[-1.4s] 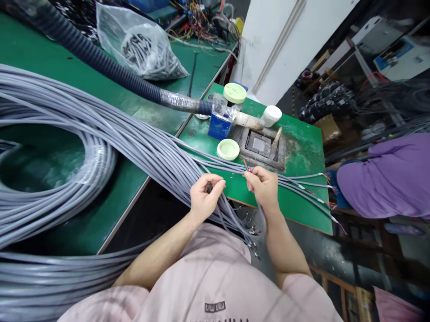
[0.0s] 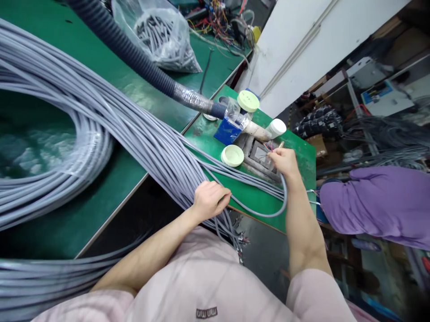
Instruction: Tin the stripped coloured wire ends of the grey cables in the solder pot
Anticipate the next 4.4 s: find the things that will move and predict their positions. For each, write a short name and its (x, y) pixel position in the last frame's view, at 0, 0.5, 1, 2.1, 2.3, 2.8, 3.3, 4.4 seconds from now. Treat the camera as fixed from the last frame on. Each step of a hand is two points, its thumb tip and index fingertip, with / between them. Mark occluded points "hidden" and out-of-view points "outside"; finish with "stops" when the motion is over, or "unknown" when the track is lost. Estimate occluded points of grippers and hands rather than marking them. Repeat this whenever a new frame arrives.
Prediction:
grey cable with stripped coloured wire ends: (285, 186) (283, 182) (283, 181) (283, 182) (285, 182) (269, 228) (262, 223) (245, 242)
left hand: (229, 194)/(230, 195) (229, 193)/(230, 195) (229, 194)/(230, 194) (229, 193)/(230, 194) (229, 194)/(230, 194) (246, 197)/(243, 189) (242, 191)/(236, 195) (253, 218)/(254, 225)
right hand: (269, 154)/(272, 161) (270, 154)/(269, 157) (270, 153)/(268, 156) (270, 155)/(269, 159) (274, 155)/(273, 159) (259, 188)/(260, 197) (276, 190)/(271, 185) (258, 206)/(246, 201)

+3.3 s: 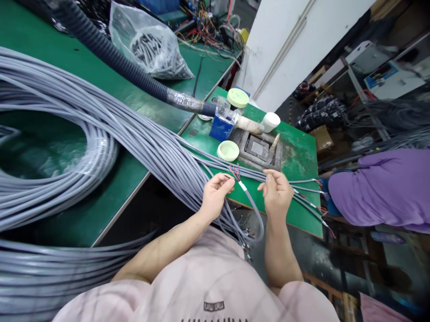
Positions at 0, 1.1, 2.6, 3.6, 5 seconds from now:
grey cable with stripped coloured wire ends: (255, 207) (240, 227) (229, 221) (246, 216) (273, 140)
left hand: (234, 180)/(230, 184) (245, 203)/(249, 211) (231, 198)/(236, 205) (247, 196)/(244, 199) (224, 180)/(225, 180)
right hand: (267, 176)/(263, 172) (250, 192)/(241, 190) (239, 183)/(239, 187) (251, 194)/(248, 193) (242, 131)/(238, 137)

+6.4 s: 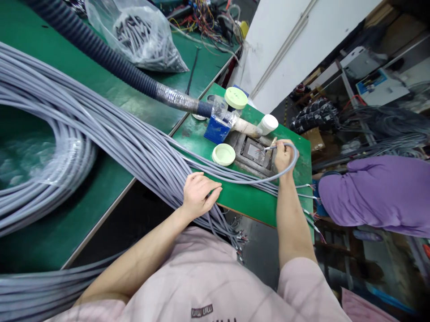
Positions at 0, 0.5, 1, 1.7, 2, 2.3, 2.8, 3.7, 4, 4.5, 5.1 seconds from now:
grey cable with stripped coloured wire ends: (295, 150) (304, 165) (265, 209) (255, 221) (249, 225) (248, 226) (254, 235) hidden hidden hidden hidden
grey cable with stripped coloured wire ends: (291, 204) (291, 204) (291, 204) (291, 204) (291, 204) (291, 204) (291, 204) (282, 208) (269, 218) (236, 228) (236, 237)
left hand: (219, 188)/(221, 187) (220, 188)/(222, 187) (238, 196)/(241, 199) (232, 198)/(236, 208) (225, 195)/(235, 203) (223, 195)/(232, 203) (232, 191)/(238, 207) (241, 201)/(241, 201) (242, 213)/(243, 206) (241, 208)/(235, 215) (238, 200)/(231, 203)
right hand: (280, 141)/(275, 144) (288, 153)/(279, 154) (261, 203)/(255, 199) (247, 215)/(244, 211) (238, 218)/(237, 218) (236, 220)/(234, 219) (245, 227)/(245, 222) (296, 209)/(287, 197) (264, 227)/(252, 219) (231, 238)/(222, 233) (234, 224)/(226, 224)

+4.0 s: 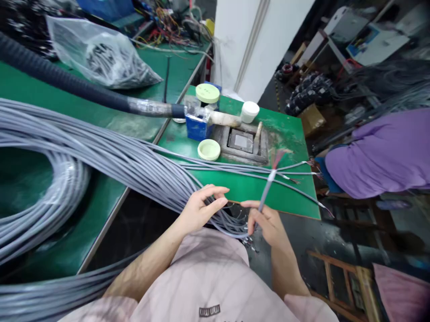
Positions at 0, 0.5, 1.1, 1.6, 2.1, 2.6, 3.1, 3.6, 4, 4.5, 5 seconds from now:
grey cable with stripped coloured wire ends: (263, 200) (228, 216) (229, 224) (230, 216) (230, 211) (229, 212) (241, 201) (242, 173) (242, 170) (262, 164) (262, 162)
left hand: (226, 199)/(229, 193) (222, 193)/(221, 202) (218, 187)/(215, 191) (214, 184)/(214, 190) (212, 185)/(216, 189) (212, 186)/(209, 191) (210, 186)/(208, 175) (209, 190)/(211, 186) (206, 190)/(211, 187) stops
right hand: (252, 209)/(242, 204) (224, 225)/(217, 223) (224, 211)/(217, 213) (225, 209)/(219, 203) (223, 210)/(217, 195) (222, 203)/(212, 187) (228, 183)/(221, 174) (217, 151)/(212, 145) (215, 151)/(209, 146) (243, 143)/(238, 135) (245, 143)/(242, 138)

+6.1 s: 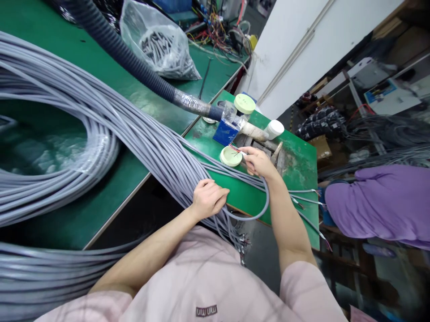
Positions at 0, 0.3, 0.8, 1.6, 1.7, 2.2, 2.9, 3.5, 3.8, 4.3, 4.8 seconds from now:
grey cable with stripped coloured wire ends: (265, 182) (261, 180) (281, 181) (279, 180) (280, 181) (255, 218) (243, 239) (227, 243) (227, 245) (221, 241) (219, 235)
left hand: (225, 193)/(229, 193) (224, 194)/(228, 192) (224, 194)/(229, 193) (226, 193)/(229, 192) (226, 193)/(229, 192) (231, 195)/(234, 194) (245, 217)/(243, 226) (238, 222)/(240, 228) (237, 227)/(238, 228) (224, 218)/(229, 221) (220, 210)/(225, 214)
right hand: (243, 158)/(237, 152) (238, 159)/(233, 153) (265, 157)/(260, 149) (268, 159)/(264, 152) (268, 161)/(264, 152) (242, 199)/(250, 174) (242, 200)/(239, 200) (243, 203)/(236, 202) (233, 200)/(229, 205) (233, 192)/(230, 196) (229, 193)/(224, 196)

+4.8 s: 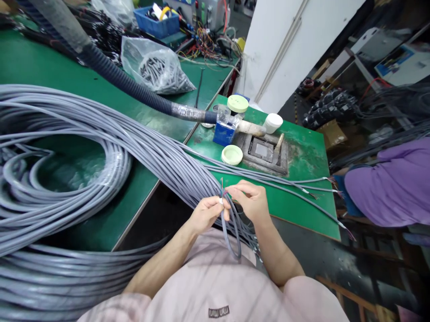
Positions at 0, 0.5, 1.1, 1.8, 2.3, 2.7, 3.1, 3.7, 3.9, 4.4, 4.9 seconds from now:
grey cable with stripped coloured wire ends: (224, 228) (221, 227) (265, 191) (276, 148) (272, 144) (280, 143) (302, 141) (297, 136) (294, 136) (309, 165) (273, 201)
left hand: (222, 205)/(229, 209) (217, 200)/(225, 205) (226, 185)/(232, 183) (228, 189)/(229, 187) (227, 189)/(228, 187) (226, 189)/(228, 187) (227, 189)/(228, 188) (227, 189)/(229, 187) (227, 189)/(229, 187) (227, 188)/(229, 191) (241, 185)/(247, 200)
right hand: (230, 188)/(225, 192) (233, 196)/(227, 193) (249, 183)/(241, 174) (252, 144)/(248, 143) (245, 142)/(241, 143) (255, 138)/(250, 139) (282, 139)/(277, 140) (282, 136)/(277, 138) (278, 136)/(275, 138) (289, 156)/(283, 153) (265, 199)/(261, 193)

